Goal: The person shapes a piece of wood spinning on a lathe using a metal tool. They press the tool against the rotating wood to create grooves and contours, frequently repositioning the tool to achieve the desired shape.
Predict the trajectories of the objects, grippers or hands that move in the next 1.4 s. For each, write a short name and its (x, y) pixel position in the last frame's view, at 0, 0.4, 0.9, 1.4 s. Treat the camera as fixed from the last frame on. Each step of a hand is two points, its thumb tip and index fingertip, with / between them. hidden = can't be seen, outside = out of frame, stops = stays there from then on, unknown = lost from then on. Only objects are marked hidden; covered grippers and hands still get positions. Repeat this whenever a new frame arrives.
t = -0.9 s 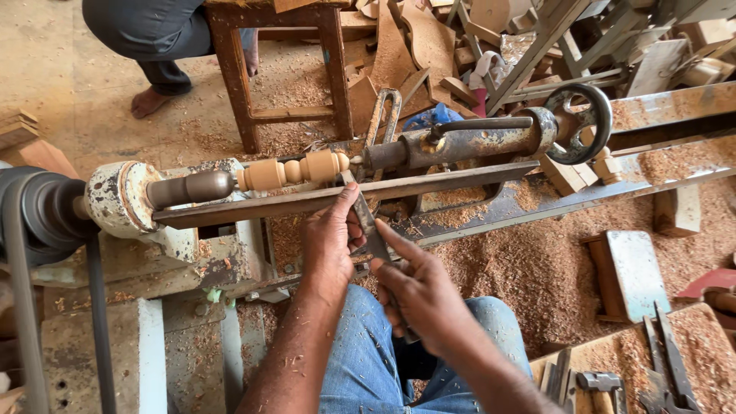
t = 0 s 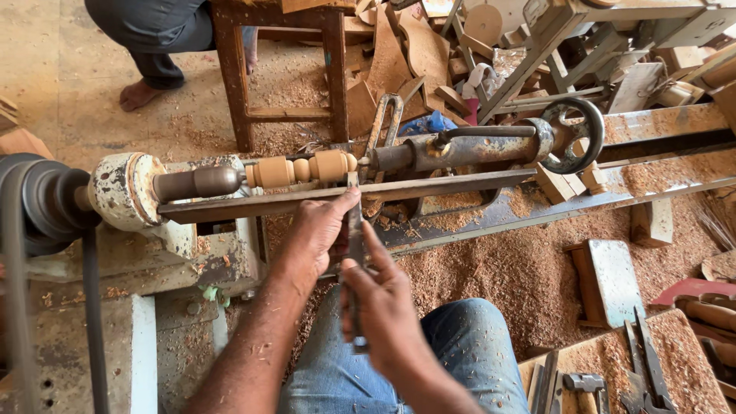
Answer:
flat metal turning chisel: (355, 251) (379, 251) (397, 238) (396, 230)
left hand: (355, 192)/(351, 217) (353, 195)/(375, 199) (348, 183)/(357, 191) (346, 183)/(357, 188)
right hand: (349, 266)/(370, 226) (386, 278)/(386, 236) (403, 234)/(384, 209) (405, 227)/(381, 201)

